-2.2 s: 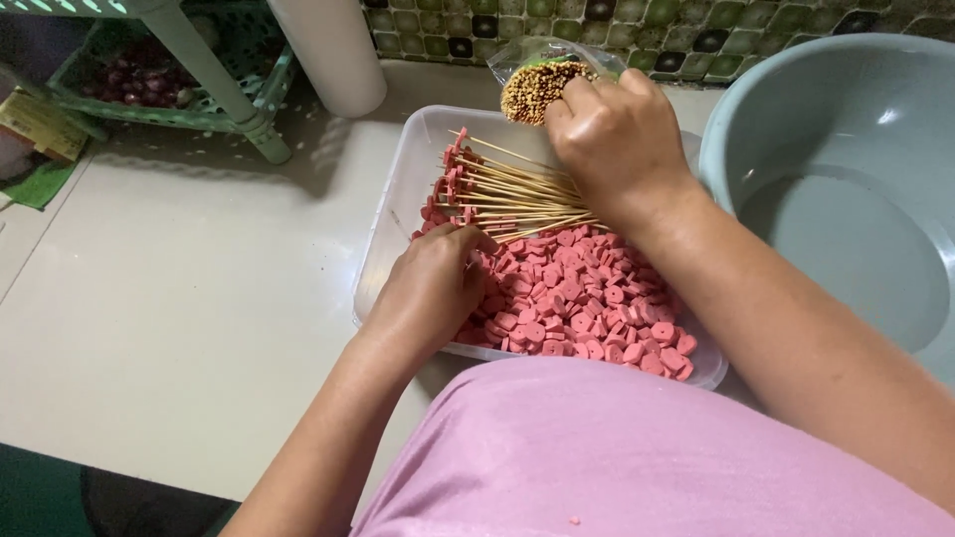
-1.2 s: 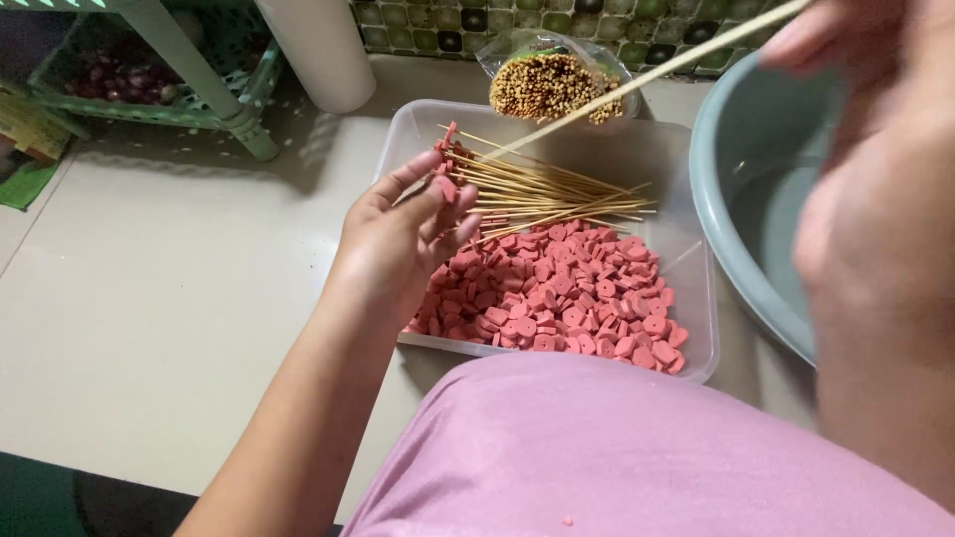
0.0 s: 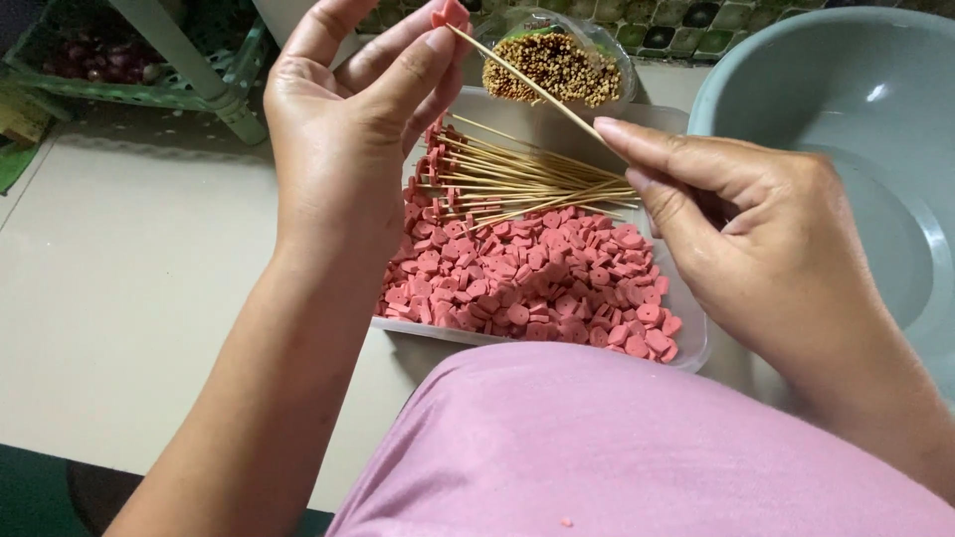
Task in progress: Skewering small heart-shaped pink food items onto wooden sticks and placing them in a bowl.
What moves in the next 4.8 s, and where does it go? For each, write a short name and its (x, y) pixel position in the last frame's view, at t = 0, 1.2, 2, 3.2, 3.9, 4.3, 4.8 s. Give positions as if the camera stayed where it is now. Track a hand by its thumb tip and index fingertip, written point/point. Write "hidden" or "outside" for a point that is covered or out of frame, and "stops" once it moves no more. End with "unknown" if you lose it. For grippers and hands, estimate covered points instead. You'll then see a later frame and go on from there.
thin wooden skewer: (564, 110) (524, 148) hidden hidden hidden hidden hidden
small pink food slice: (451, 15) (439, 110) hidden hidden hidden hidden hidden
left hand: (444, 35)/outside (470, 230)/(457, 198) (460, 263)/(463, 254) (444, 256)/(467, 241) (449, 258)/(472, 245) (452, 252)/(471, 236) (455, 252)/(474, 234)
right hand: (634, 178)/(606, 131) (623, 195)/(575, 188) (562, 175)/(567, 177) (596, 69)/(579, 72) (595, 67)/(576, 78) (601, 62)/(569, 56) (571, 96)/(580, 88)

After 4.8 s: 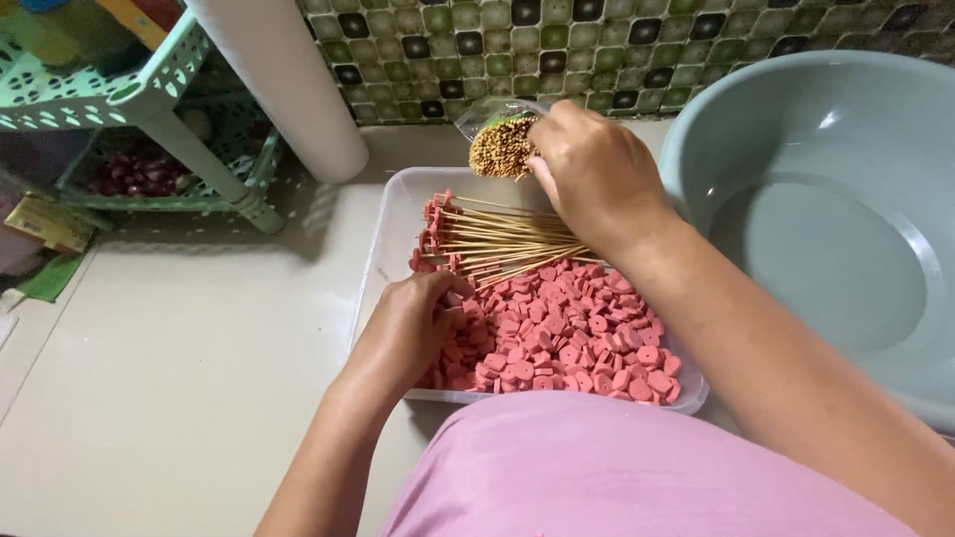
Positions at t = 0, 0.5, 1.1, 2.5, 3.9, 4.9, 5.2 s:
thin wooden skewer: hidden (601, 75) (570, 249) (540, 258) hidden hidden hidden
left hand: (454, 314)/(469, 295) (433, 281)/(461, 270) (447, 221)/(454, 206) (450, 213)/(395, 174) (457, 316)/(453, 297) (432, 302)/(449, 281) (449, 307)/(459, 281)
right hand: (539, 166)/(546, 158) (682, 12)/(668, 43) (690, 238)/(677, 225) (597, 305)/(554, 255) (561, 245)/(552, 235) (530, 160)/(530, 181) (542, 124)/(544, 131)

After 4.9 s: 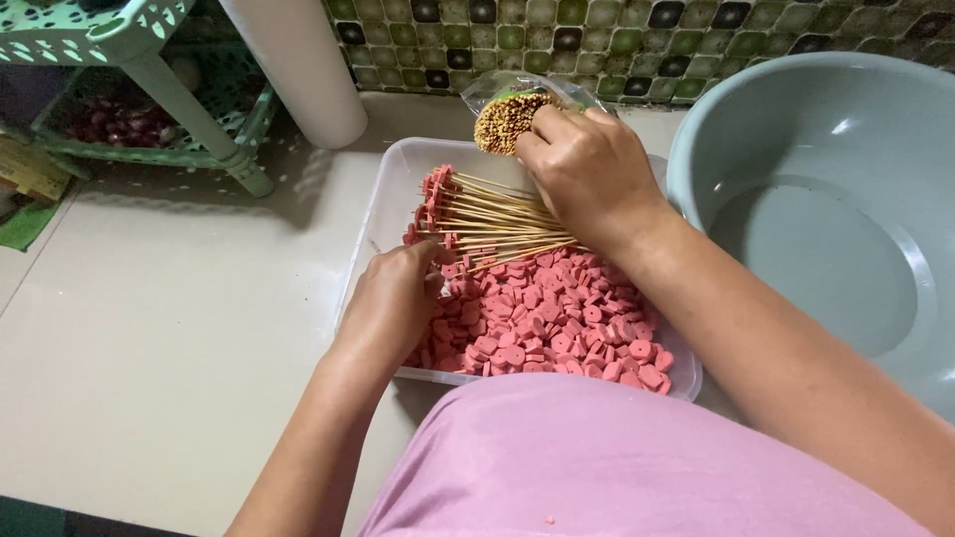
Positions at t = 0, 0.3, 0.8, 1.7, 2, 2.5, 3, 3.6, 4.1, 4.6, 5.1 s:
thin wooden skewer: hidden hidden (662, 199) (602, 286) (607, 279) (601, 272) (610, 275) (565, 266) (550, 215) (526, 193) (530, 200)
small pink food slice: hidden hidden hidden hidden hidden hidden hidden (486, 243) (440, 134) (412, 126) (420, 142)
left hand: (428, 281)/(447, 261) (446, 287)/(458, 261) (485, 261)/(489, 256) (492, 326)/(499, 322) (482, 315)/(509, 304) (477, 318)/(515, 297) (474, 325)/(509, 289) (490, 254)/(492, 205) (439, 153)/(420, 106) (417, 153)/(399, 109) (437, 168)/(410, 132)
right hand: (544, 141)/(541, 163) (567, 99)/(568, 107) (791, 135)/(801, 136) (654, 305)/(623, 289) (657, 298)/(623, 289) (650, 295)/(616, 285) (653, 296)/(619, 286) (620, 301)/(571, 266) (623, 275)/(567, 220) (607, 259)/(556, 202) (604, 256)/(549, 202)

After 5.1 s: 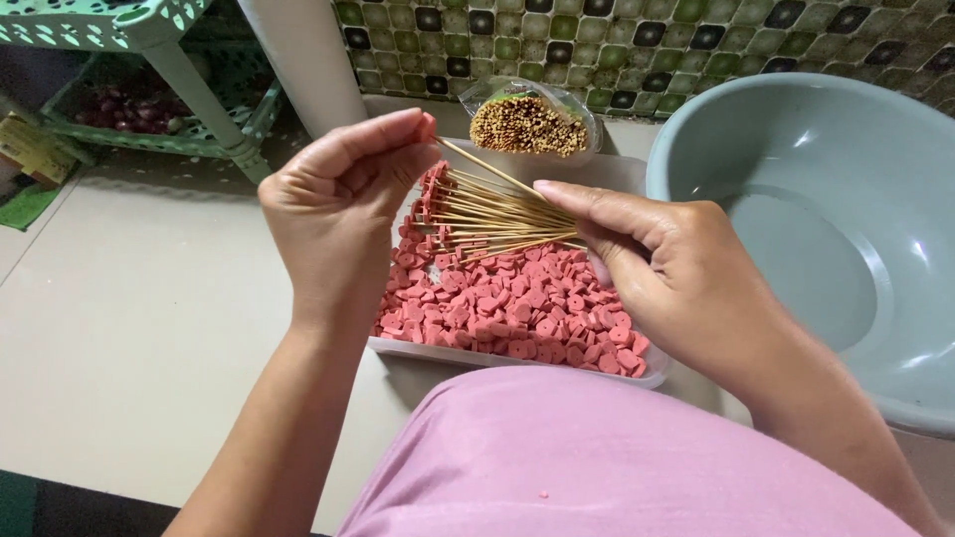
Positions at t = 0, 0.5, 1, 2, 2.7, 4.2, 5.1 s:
thin wooden skewer: (522, 186) (521, 215) hidden hidden hidden hidden hidden
small pink food slice: (427, 128) (438, 176) hidden hidden hidden hidden hidden
thin wooden skewer: hidden hidden hidden hidden hidden (581, 78) (567, 154)
left hand: (440, 153)/(418, 119) (437, 195)/(428, 174) (476, 316)/(485, 289) (456, 286)/(465, 288) (467, 295)/(483, 284) (467, 271)/(476, 264) (522, 260)/(527, 250)
right hand: (587, 239)/(539, 188) (560, 232)/(527, 207) (548, 206)/(528, 207) (541, 139)/(532, 141) (534, 133)/(529, 160) (657, 2)/(666, 10) (567, 150)/(562, 139)

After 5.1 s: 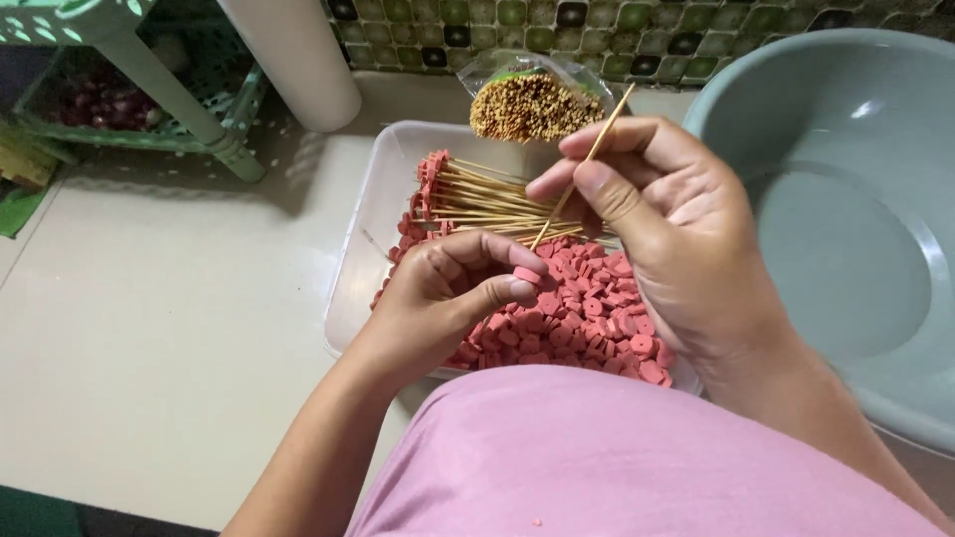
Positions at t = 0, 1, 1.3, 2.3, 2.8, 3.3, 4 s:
thin wooden skewer: (583, 166) (525, 208) (521, 236) (515, 248) (496, 185) hidden hidden
small pink food slice: (527, 276) (438, 184) (437, 190) (449, 217) (439, 166) hidden hidden
left hand: (531, 282)/(537, 269) (449, 199)/(441, 164) (444, 200)/(441, 171) (459, 229)/(449, 201) (473, 312)/(462, 277) (475, 332)/(459, 316) (460, 337)/(453, 335)
right hand: (583, 161)/(576, 146) (550, 235)/(523, 210) (542, 260)/(512, 217) (527, 262)/(500, 230) (557, 201)/(529, 214) (542, 214)/(543, 208) (519, 206)/(517, 208)

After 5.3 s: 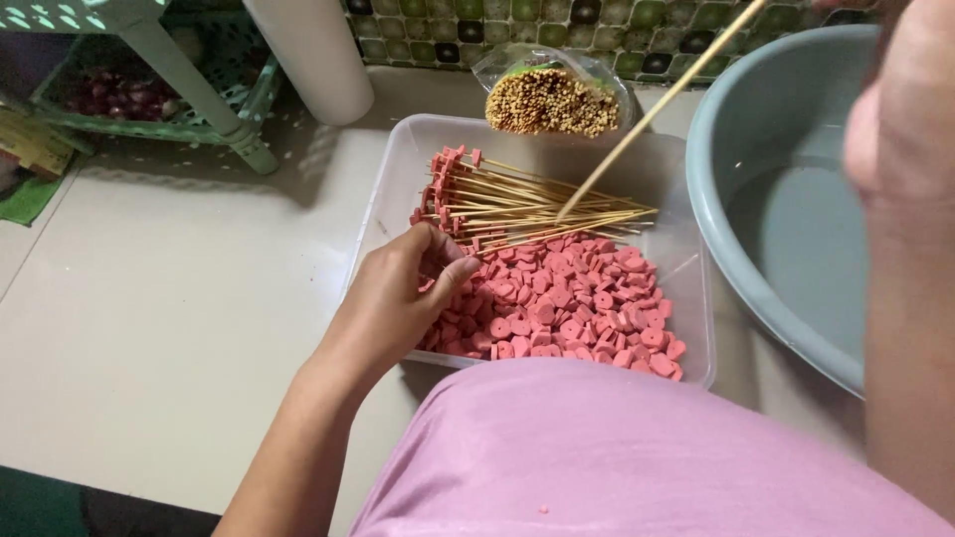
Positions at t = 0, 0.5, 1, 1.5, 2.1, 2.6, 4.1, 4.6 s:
thin wooden skewer: (660, 106) (523, 188) (513, 210) (523, 217) (530, 182) (506, 156) hidden hidden
small pink food slice: hidden (478, 199) (425, 134) (423, 142) (443, 137) (437, 141) hidden hidden
left hand: (473, 262)/(457, 274) (485, 203)/(484, 181) (426, 140)/(418, 114) (433, 153)/(414, 128) (433, 184)/(411, 149) (490, 333)/(494, 308) (459, 282)/(478, 265) (473, 263)/(493, 253)
right hand: outside/(827, 15) (543, 264)/(532, 264) (554, 244)/(527, 218) (568, 252)/(543, 226) (568, 234)/(550, 211) (571, 193)/(557, 193) (546, 136)/(552, 131) (563, 122)/(543, 124)

